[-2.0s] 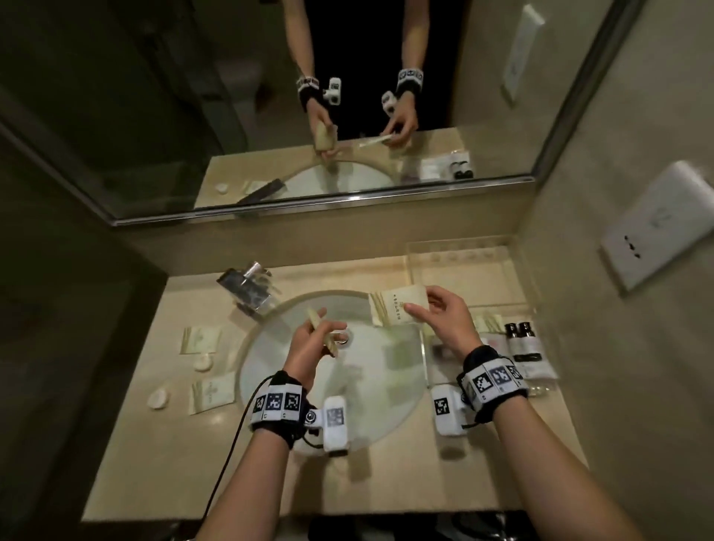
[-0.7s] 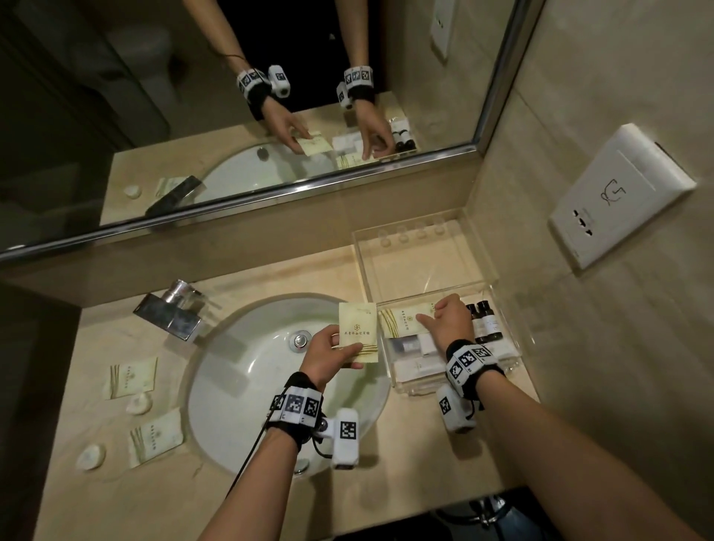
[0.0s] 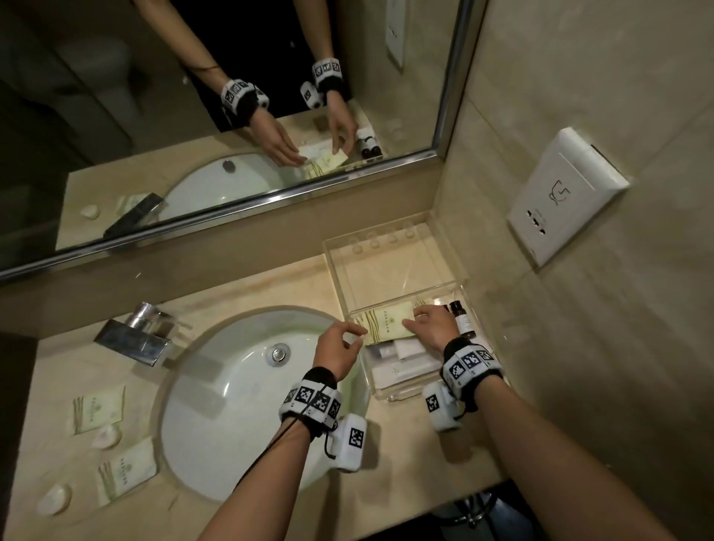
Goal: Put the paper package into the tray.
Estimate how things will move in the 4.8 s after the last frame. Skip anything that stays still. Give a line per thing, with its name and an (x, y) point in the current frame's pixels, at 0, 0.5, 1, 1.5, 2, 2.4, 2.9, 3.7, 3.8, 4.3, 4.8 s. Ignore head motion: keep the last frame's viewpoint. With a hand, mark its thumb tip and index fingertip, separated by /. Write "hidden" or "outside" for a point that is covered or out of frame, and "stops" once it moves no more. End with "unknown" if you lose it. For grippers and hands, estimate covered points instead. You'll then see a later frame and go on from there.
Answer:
pale yellow paper packet: (127, 470) (127, 470) (127, 470) (127, 470) (136, 465) (150, 461) (171, 445) (281, 395) (313, 384) (399, 357) (397, 362)
pale yellow paper packet: (98, 408) (98, 408) (98, 408) (98, 408) (98, 408) (99, 407) (106, 405) (227, 394) (259, 387) (321, 376) (341, 363)
left hand: (359, 339)/(364, 331) (366, 350)/(373, 338) (329, 342)/(337, 336) (154, 446)/(159, 437) (45, 478)/(54, 466) (63, 430)/(62, 402) (74, 424)/(67, 409) (208, 400)/(204, 390) (242, 396)/(237, 385) (311, 380)/(304, 368) (328, 368)/(322, 358)
right hand: (404, 321)/(413, 313) (393, 324)/(405, 318) (373, 303)/(380, 307) (171, 404)/(185, 400) (112, 476)/(121, 447) (125, 477)/(135, 442) (146, 461)/(157, 442) (272, 395)/(290, 396) (306, 385)/(326, 385) (405, 350)/(412, 336) (403, 338)/(415, 332)

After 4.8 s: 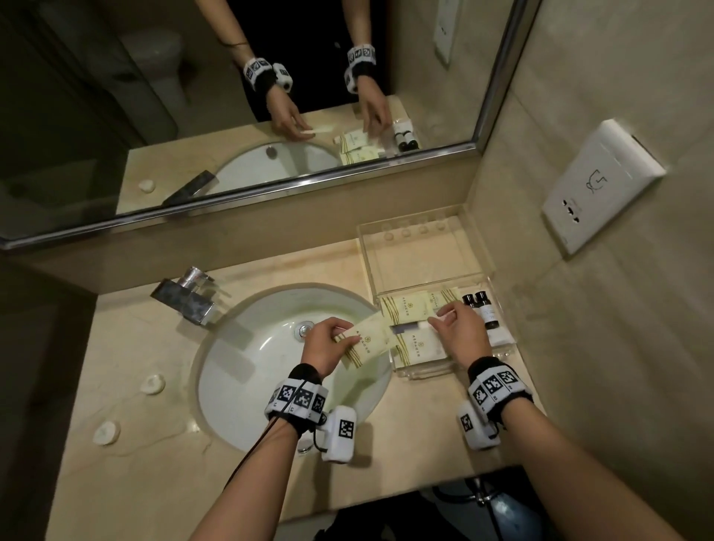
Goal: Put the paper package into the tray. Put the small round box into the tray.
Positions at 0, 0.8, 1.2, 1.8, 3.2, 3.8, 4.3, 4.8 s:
pale yellow paper packet: (367, 339) (418, 347) stops
small round white box: (152, 384) (152, 384) (152, 384) (152, 384) (152, 384) (151, 385) (159, 383) (192, 320)
small round white box: (106, 433) (106, 433) (106, 433) (106, 433) (106, 433) (106, 433) (106, 426) (143, 340)
left hand: (357, 339)/(352, 330) (394, 348)/(404, 338) (400, 364)/(412, 350) (406, 366)/(406, 343) (220, 415)/(211, 404) (106, 454)/(78, 447) (112, 435)/(98, 422) (149, 351)/(131, 334)
right hand: (429, 319)/(440, 316) (429, 340)/(440, 331) (431, 346)/(442, 330) (432, 358)/(433, 330) (246, 378)/(244, 374) (142, 408)/(137, 383) (135, 402)/(138, 382) (164, 343)/(166, 318)

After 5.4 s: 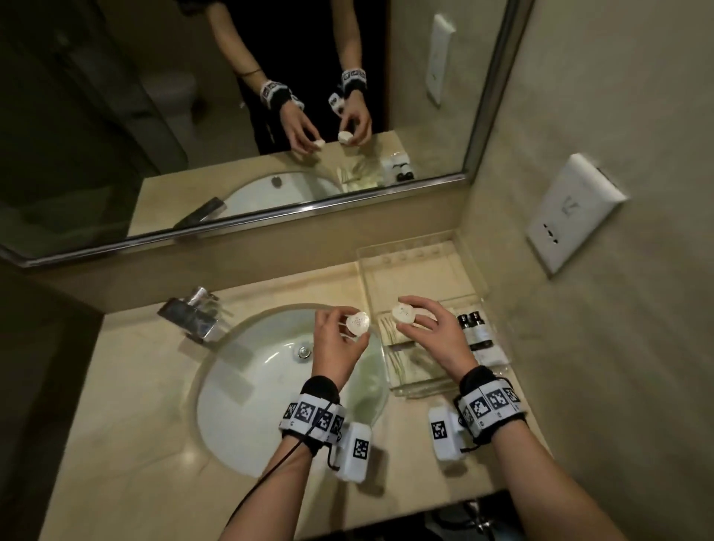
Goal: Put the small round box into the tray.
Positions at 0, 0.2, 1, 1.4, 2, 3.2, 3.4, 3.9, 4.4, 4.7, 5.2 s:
pale yellow paper packet: (412, 364) (412, 364) (412, 364) (412, 364) (412, 364) (412, 364) (412, 364) (412, 364) (412, 364) (420, 361) (431, 348)
small round white box: (404, 313) (435, 316) (448, 312) (449, 310) (440, 311) (452, 309) stops
small round white box: (358, 323) (390, 322) (404, 320) (409, 315) (414, 324) (438, 310) stops
left hand: (367, 334)/(357, 315) (399, 333)/(391, 315) (413, 327)/(406, 311) (418, 324)/(411, 308) (423, 332)/(424, 319) (430, 328)/(438, 310) (429, 329)/(437, 310) (429, 330)/(437, 308) (402, 321)/(409, 312) (409, 362)/(404, 345) (419, 383)/(411, 347)
right hand: (397, 327)/(400, 301) (429, 327)/(436, 304) (443, 319)/(456, 306) (446, 314)/(460, 304) (442, 312)/(450, 305) (450, 321)/(456, 305) (449, 323)/(455, 308) (446, 322)/(456, 308) (460, 319)/(467, 308) (434, 352)/(444, 345) (429, 358)/(436, 356)

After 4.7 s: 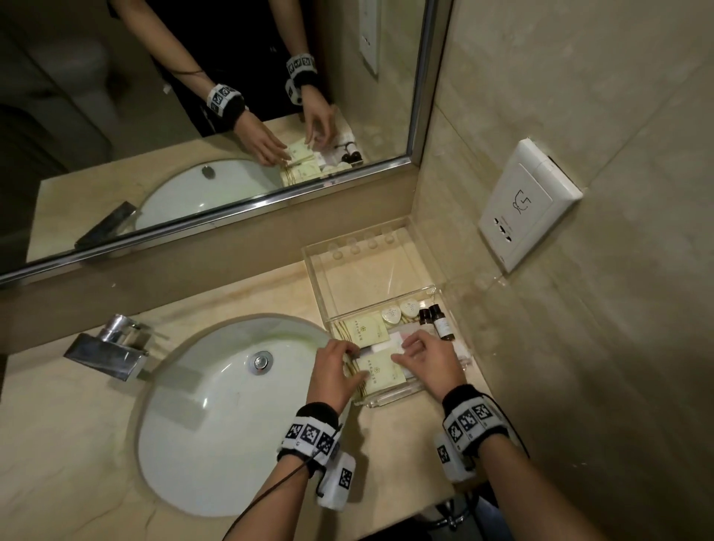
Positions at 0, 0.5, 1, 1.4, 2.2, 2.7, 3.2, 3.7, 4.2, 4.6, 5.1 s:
left hand: (368, 372)/(361, 354) (380, 393)/(369, 354) (380, 390)/(371, 353) (368, 351)/(370, 334) (401, 343)/(402, 327) (435, 342)/(427, 312) (439, 342)/(427, 310) (440, 343)/(430, 311) (406, 377)/(397, 350) (388, 388)/(379, 350) (387, 389)/(373, 351)
right hand: (393, 357)/(404, 348) (389, 363)/(397, 359) (414, 346)/(420, 344) (405, 350)/(414, 324) (448, 338)/(447, 320) (453, 337)/(441, 301) (452, 338)/(440, 304) (458, 342)/(448, 315) (448, 364)/(450, 348) (412, 358)/(416, 351) (396, 366)/(401, 359)

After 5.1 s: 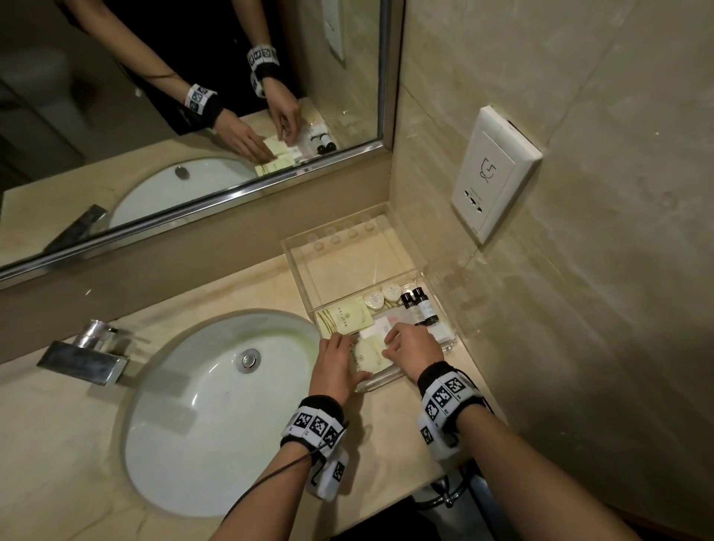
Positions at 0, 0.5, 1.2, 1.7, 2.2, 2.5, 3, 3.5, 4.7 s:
left hand: (375, 374)/(359, 337) (343, 343)/(337, 328) (350, 373)/(348, 352) (352, 377)/(349, 351) (372, 371)/(370, 344) (359, 340)/(359, 323) (347, 332)/(351, 319) (390, 321)/(393, 306) (397, 327)/(390, 304)
right hand: (383, 350)/(387, 343) (368, 321)/(373, 316) (373, 358)/(383, 332) (394, 338)/(399, 321) (395, 342)/(393, 320) (393, 311)/(393, 294) (373, 312)/(377, 303) (428, 316)/(424, 295) (425, 322)/(429, 300)

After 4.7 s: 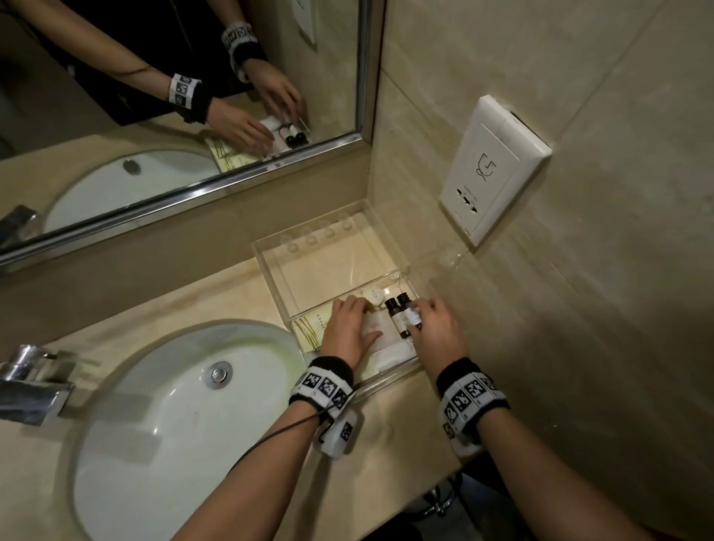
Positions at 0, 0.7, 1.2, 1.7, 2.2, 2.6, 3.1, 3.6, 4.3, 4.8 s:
clear acrylic tray: (366, 337) (366, 337) (366, 337) (366, 337) (366, 337) (366, 337) (370, 337) (369, 333) (356, 304) (349, 291)
left hand: (382, 334)/(374, 309) (359, 382)/(359, 344) (363, 381)/(344, 343) (368, 381)/(349, 338) (365, 376)/(352, 343) (335, 362)/(320, 350) (329, 406)/(326, 394) (325, 393)/(326, 381) (325, 346)/(313, 350) (330, 321)/(300, 335)
right hand: (412, 326)/(414, 303) (411, 340)/(417, 327) (371, 348)/(372, 343) (392, 344)/(395, 338) (404, 345)/(407, 335) (410, 354)/(416, 352) (413, 364)/(415, 365) (412, 360)/(418, 357) (394, 327)/(405, 323) (350, 310)/(410, 312)

